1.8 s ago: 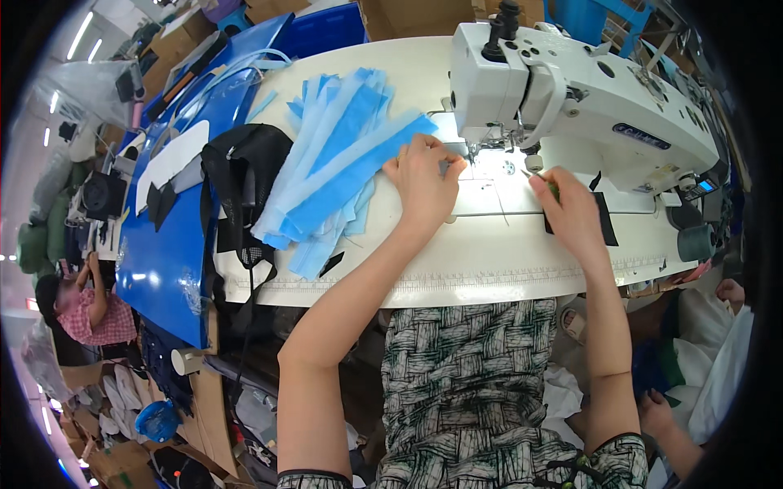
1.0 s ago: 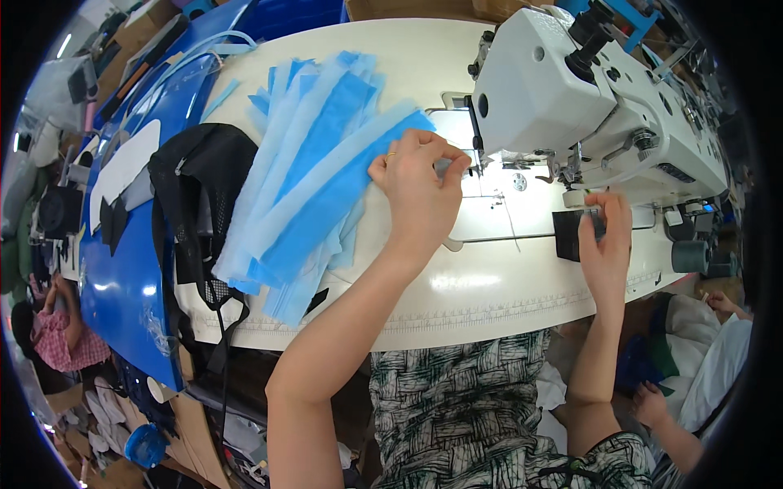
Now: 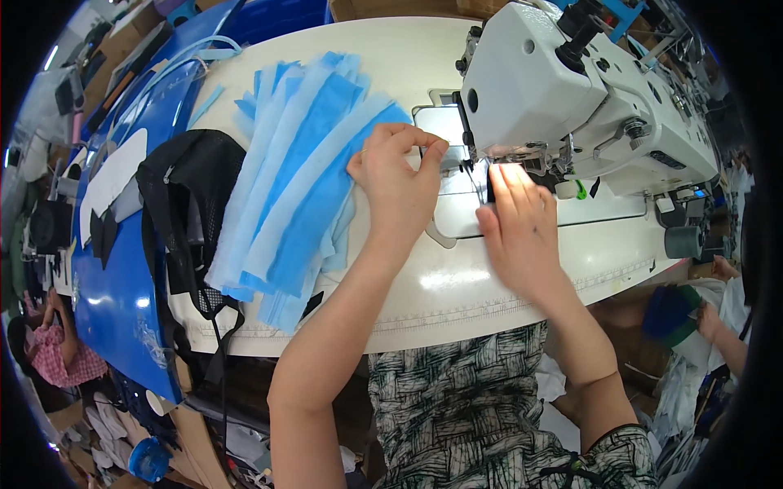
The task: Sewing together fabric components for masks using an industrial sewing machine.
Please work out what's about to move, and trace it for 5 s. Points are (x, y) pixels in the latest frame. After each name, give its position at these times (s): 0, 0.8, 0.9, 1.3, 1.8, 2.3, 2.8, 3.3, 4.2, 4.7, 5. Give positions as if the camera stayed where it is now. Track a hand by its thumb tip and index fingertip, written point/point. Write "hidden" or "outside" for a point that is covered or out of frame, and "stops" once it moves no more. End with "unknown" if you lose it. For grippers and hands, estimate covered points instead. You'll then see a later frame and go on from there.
black fabric scrap with stitch lines: (520, 196) (550, 216) (554, 220) (565, 222) stops
left hand: (441, 146)/(433, 144) (453, 164)/(449, 163) (457, 170)/(455, 168) (464, 170)/(461, 169) (440, 160)/(442, 151) (459, 173)/(455, 172) (469, 176)/(464, 177) (469, 169)/(462, 169) stops
right hand: (482, 216)/(494, 173) (532, 236)/(540, 214) (541, 225)/(546, 207) (511, 186)/(510, 175) (510, 180)/(514, 176) (515, 176)/(525, 171) (494, 183)/(501, 176) (491, 190)/(498, 191) (493, 187)/(498, 188) stops

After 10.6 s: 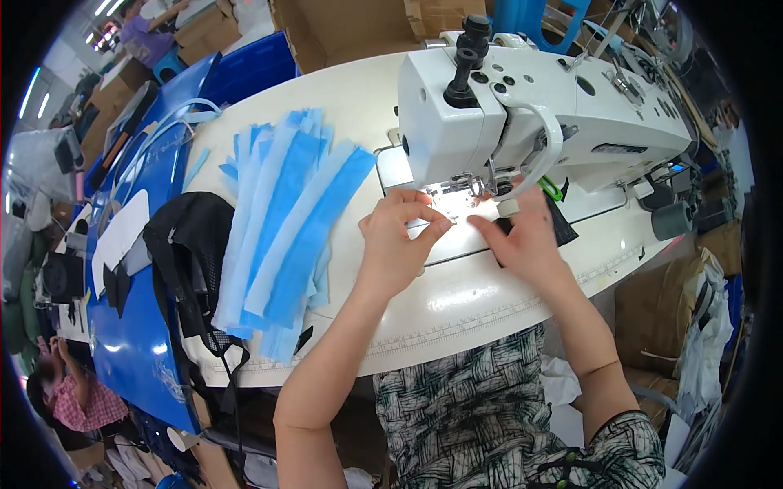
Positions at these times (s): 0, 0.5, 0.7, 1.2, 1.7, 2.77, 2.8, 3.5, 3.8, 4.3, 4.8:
green-handled thread snips: (548, 187) (564, 190) (517, 266) (479, 255) (481, 251) hidden hidden hidden hidden hidden hidden
left hand: (444, 226)/(438, 219) (450, 220)/(444, 216) (458, 222)/(450, 218) (463, 228)/(458, 226) (461, 227)/(458, 224) (434, 202)/(432, 201) stops
right hand: (488, 211)/(494, 194) (562, 197)/(555, 193) (522, 249)/(499, 268) (486, 224)/(470, 257) (484, 224)/(473, 256) (536, 189)/(540, 179) (534, 189)/(540, 178) (529, 194)/(538, 182) stops

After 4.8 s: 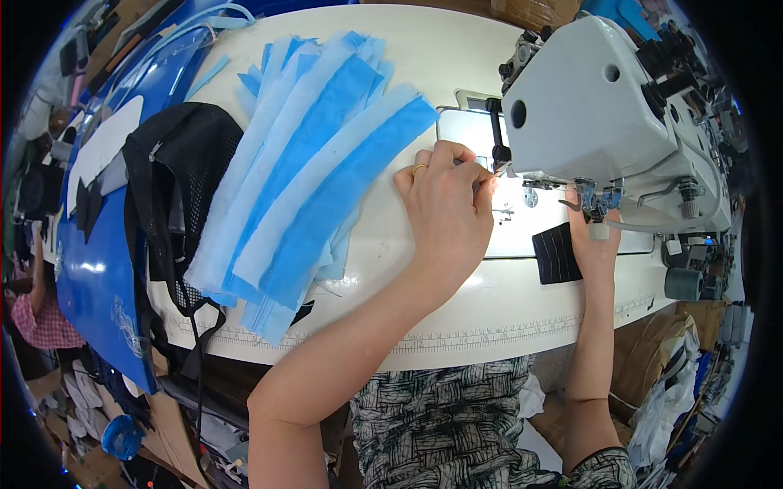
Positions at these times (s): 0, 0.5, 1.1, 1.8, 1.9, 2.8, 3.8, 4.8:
right hand: (571, 210)/(583, 194) (549, 208)/(572, 188) (510, 204)/(514, 203) (511, 208)/(518, 208) (510, 208)/(517, 210) (502, 214)/(514, 208) (501, 201)/(508, 199) (526, 195)/(528, 190)

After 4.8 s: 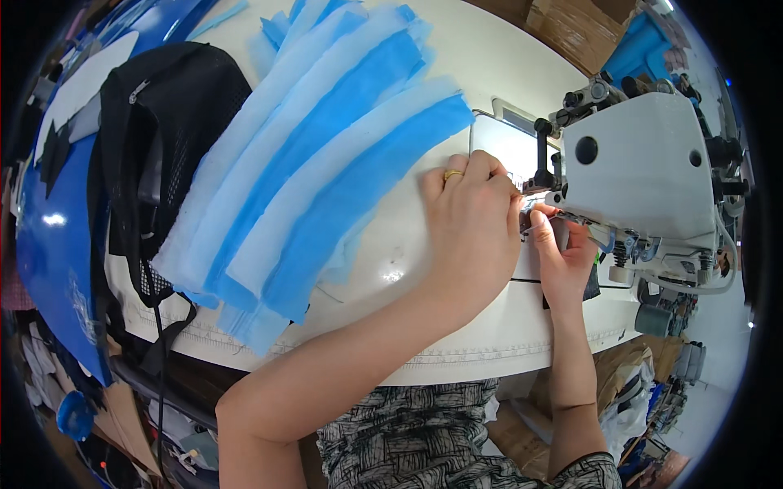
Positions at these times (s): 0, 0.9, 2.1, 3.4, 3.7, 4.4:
left hand: (514, 202)/(510, 201) (514, 201)/(512, 198) (517, 196)/(506, 196) (546, 200)/(523, 174) (186, 337)/(173, 296) (221, 397)/(225, 403)
right hand: (536, 216)/(538, 211) (539, 218)/(542, 210) (522, 204)/(521, 199) unknown

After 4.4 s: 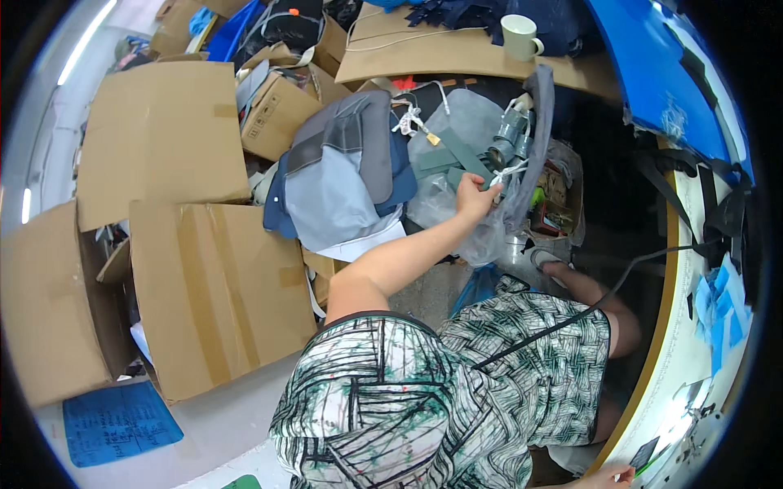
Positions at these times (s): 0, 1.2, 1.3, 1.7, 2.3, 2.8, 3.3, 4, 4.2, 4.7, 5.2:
plain black rectangular fabric piece: (698, 77) (698, 77) (698, 77) (691, 74) (726, 241) (653, 451) (667, 415) (674, 405) (673, 407) (680, 407) (675, 414)
left hand: (497, 182)/(481, 182) (590, 162)/(585, 162) (632, 149)/(628, 145) (701, 120)/(698, 104) (735, 227)/(739, 217) (661, 422)/(662, 417) (674, 393)/(682, 390) (663, 383)/(682, 380) (662, 382)/(677, 382) (682, 365)/(678, 387) (662, 399)/(669, 405)
right hand: (633, 464)/(633, 468) (627, 452)/(631, 453) (625, 452)/(629, 453) (611, 457)/(614, 459) (625, 449)/(634, 453) (637, 451)/(646, 456) (649, 428)/(659, 430) (656, 413)/(663, 419) (655, 414)/(663, 421) (655, 423)/(663, 417) (657, 417)/(660, 421)

